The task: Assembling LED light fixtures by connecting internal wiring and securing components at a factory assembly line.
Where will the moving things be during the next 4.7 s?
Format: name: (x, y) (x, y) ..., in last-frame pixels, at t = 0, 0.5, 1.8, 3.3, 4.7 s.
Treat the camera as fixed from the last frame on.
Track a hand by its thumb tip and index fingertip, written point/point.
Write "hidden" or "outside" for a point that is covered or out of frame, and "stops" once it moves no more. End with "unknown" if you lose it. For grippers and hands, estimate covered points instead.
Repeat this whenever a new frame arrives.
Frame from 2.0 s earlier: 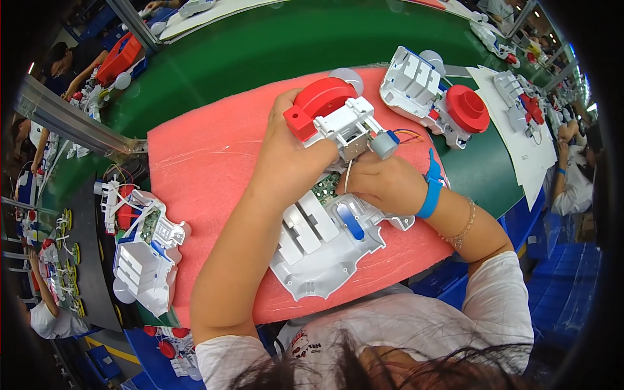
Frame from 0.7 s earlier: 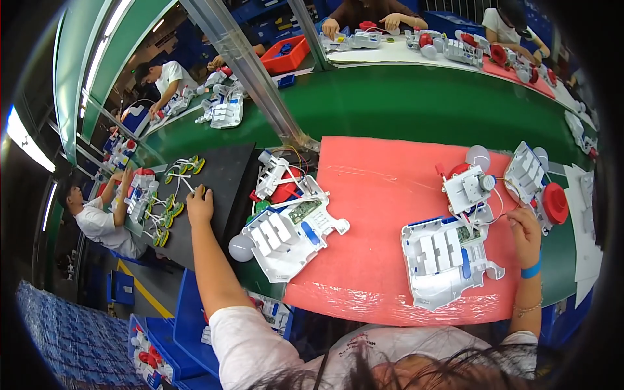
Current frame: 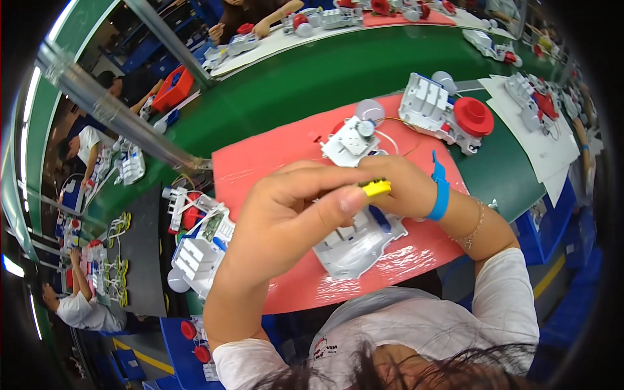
white plastic housing with circuit board: (356, 237) (356, 237) (356, 237) (291, 68) (286, 84)
white plastic housing with circuit board: (427, 105) (427, 105) (427, 105) (427, 105) (361, 200)
red and white motor module: (351, 141) (351, 141) (351, 141) (248, 81) (243, 85)
red and white motor module: (472, 119) (472, 119) (472, 119) (472, 119) (342, 136)
yellow oval piece with ribbon cable: (374, 188) (345, 163) (336, 174) (280, 54) hidden
left hand: (357, 196)/(366, 179) (332, 148)/(344, 150) (322, 159)/(329, 154) (293, 56)/(264, 54) (318, 117)/(327, 117)
right hand: (357, 198)/(346, 185) (359, 199)/(353, 196) (358, 203)/(356, 195) (451, 154)/(447, 138) (396, 160)/(388, 154)

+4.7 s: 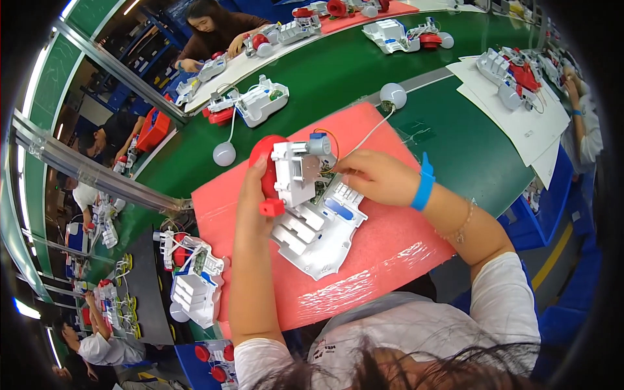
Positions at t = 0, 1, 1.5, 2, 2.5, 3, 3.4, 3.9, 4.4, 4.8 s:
red and white motor module: (288, 171) (319, 150) stops
yellow oval piece with ribbon cable: hidden hidden (157, 313) (150, 309) (255, 168) (269, 169) (258, 188) (274, 204) (284, 221) (287, 233)
left hand: (259, 158)/(274, 152) (144, 280)/(130, 278) (152, 312)/(148, 312) (130, 307)/(139, 303) (236, 148)/(266, 172) (254, 145)/(277, 169) (258, 177)/(267, 182) (282, 203)/(276, 189) (309, 236)/(294, 193) (304, 249)/(292, 201)
right hand: (350, 181)/(342, 175) (374, 208)/(368, 201) (390, 173)/(387, 172) (349, 204)/(349, 199) (322, 210)/(319, 207) (327, 204)/(324, 201) (323, 204)/(326, 200) (327, 205)/(332, 201) (327, 207)/(328, 202) (349, 176)/(336, 168)

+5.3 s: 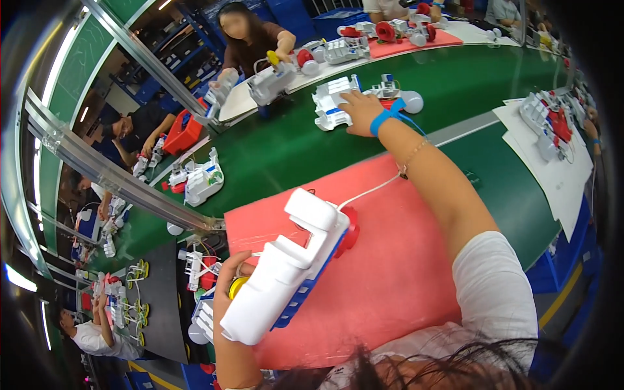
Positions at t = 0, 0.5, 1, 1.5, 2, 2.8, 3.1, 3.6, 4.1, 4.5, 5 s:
white plastic housing with circuit board: (285, 268) (247, 250) (302, 83) (418, 79) (417, 101) (401, 123) stops
white plastic housing with circuit board: (336, 103) (355, 113) (442, 193) (413, 235) (408, 241) (408, 278) (373, 296) stops
red and white motor module: (344, 232) (303, 234) (361, 107) (386, 69) (401, 69) (382, 85) stops
red and white motor module: (387, 95) (399, 95) (501, 198) (471, 228) (473, 225) (400, 187) (384, 188) (417, 198) (383, 207) (370, 210) (383, 211)
yellow oval piece with ribbon cable: (239, 288) (306, 203) (367, 123) (404, 76) (402, 100) (375, 124) stops
left hand: (264, 278)/(249, 251) (235, 266)/(226, 237) (275, 105)/(274, 85) (403, 78)/(380, 61) (395, 107)/(385, 74) (371, 276)/(359, 272) (372, 186)/(363, 180) (409, 208)/(386, 193) (387, 216)/(345, 176) (359, 202)/(341, 185) (381, 212)/(358, 180)
right hand: (350, 129)/(340, 106) (395, 133)/(388, 129) (474, 244)/(466, 237) (435, 293)/(432, 287) (436, 289)/(434, 285) (415, 220)/(404, 222) (405, 222)/(397, 211) (425, 221)/(438, 199) (394, 231)/(395, 189) (418, 249)/(413, 246) (400, 252)/(397, 245)

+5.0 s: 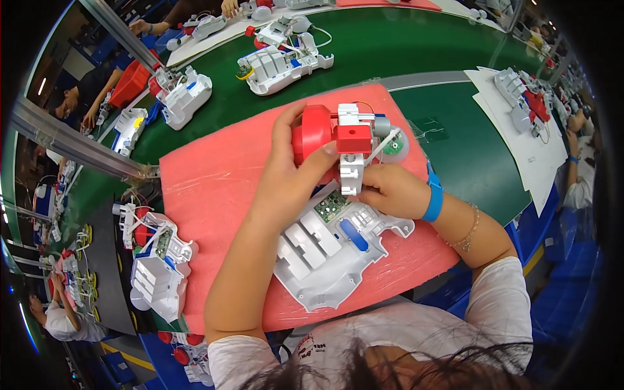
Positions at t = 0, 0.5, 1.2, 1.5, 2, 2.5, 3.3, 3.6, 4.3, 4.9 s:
red and white motor module: (336, 141) (332, 143) (336, 149) (345, 153) (338, 152) (324, 145) (317, 145) (317, 147) (320, 157) (324, 157)
left hand: (334, 143)/(306, 109) (318, 147)/(305, 111) (325, 153)/(313, 115) (335, 159)/(315, 119) (312, 157)/(310, 120) (288, 135)/(297, 111) (281, 138)/(288, 114) (275, 140)/(287, 118) (289, 143)/(299, 122) (297, 138)/(305, 123)
right hand: (356, 199)/(353, 192) (358, 202)/(354, 195) (368, 206)/(359, 199) (376, 209)/(359, 204) (371, 201)/(351, 201) (364, 186)/(347, 184) (353, 199)/(349, 200) (345, 198)/(338, 193) (351, 206)/(346, 202) (354, 207)/(353, 200)

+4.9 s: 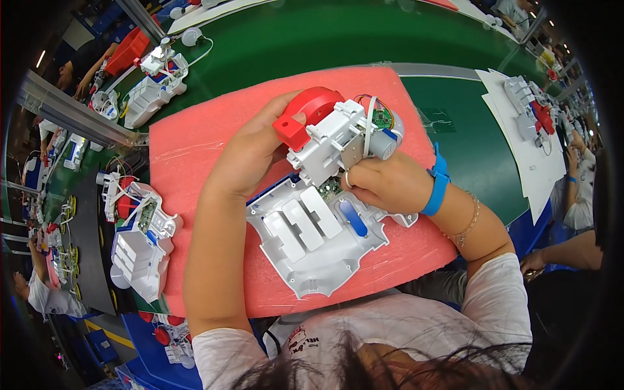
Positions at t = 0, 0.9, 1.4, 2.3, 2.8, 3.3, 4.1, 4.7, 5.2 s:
white plastic housing with circuit board: (314, 237) (314, 237) (314, 237) (314, 237) (314, 237) (314, 237) (328, 220) (368, 74) outside
red and white motor module: (327, 135) (324, 129) (314, 125) (314, 125) (314, 125) (314, 125) (314, 125) (352, 22) outside
yellow oval piece with ribbon cable: hidden hidden hidden (129, 196) (317, 101) (305, 121) (253, 157) (312, 55) hidden
left hand: (301, 110)/(310, 96) (296, 114)/(300, 93) (85, 243)/(72, 243) (110, 145)/(166, 145) (285, 69)/(299, 87) (273, 87)/(292, 109) (225, 142)/(246, 142) (276, 168)/(283, 163) (281, 173)/(286, 168)
right hand: (354, 191)/(353, 184) (369, 192)/(355, 186) (447, 144)/(442, 139) (294, 208)/(272, 173) (341, 183)/(332, 179) (342, 190)/(338, 183) (370, 264)/(360, 237) (411, 100)/(410, 90) (346, 0)/outside

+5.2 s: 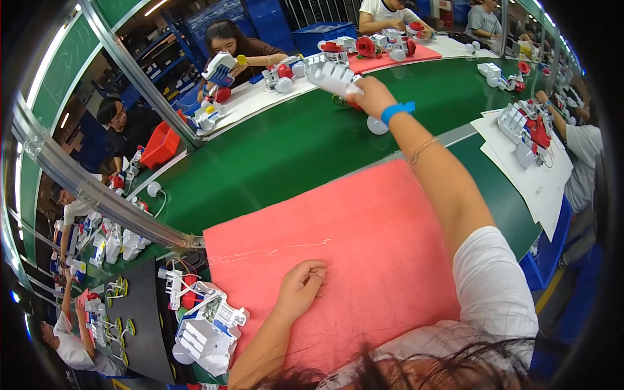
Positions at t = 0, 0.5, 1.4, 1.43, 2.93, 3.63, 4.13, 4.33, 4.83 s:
white plastic housing with circuit board: (331, 76) (322, 158) (314, 142) stops
white plastic housing with circuit board: (210, 333) (210, 333) (223, 334) (223, 334) (392, 343) stops
red and white motor module: (349, 97) (349, 120) (328, 110) stops
red and white motor module: (182, 290) (182, 290) (182, 290) (182, 290) (340, 226) (329, 242) (308, 244) (315, 240) (393, 212)
left hand: (323, 271)/(326, 266) (319, 272)/(322, 266) (247, 361)/(241, 359) (249, 362)/(245, 361) (354, 251)/(325, 226) (348, 269)/(317, 234) (314, 271)/(290, 229) (329, 268)/(294, 228) (403, 237)/(386, 184)
right hand: (350, 100)/(356, 94) (328, 178)/(332, 174) (289, 284)/(278, 269) (278, 299)/(266, 283) (406, 266)/(397, 263) (380, 257)/(379, 253) (404, 237)/(399, 231) (370, 290)/(364, 278) (402, 278)/(395, 277)

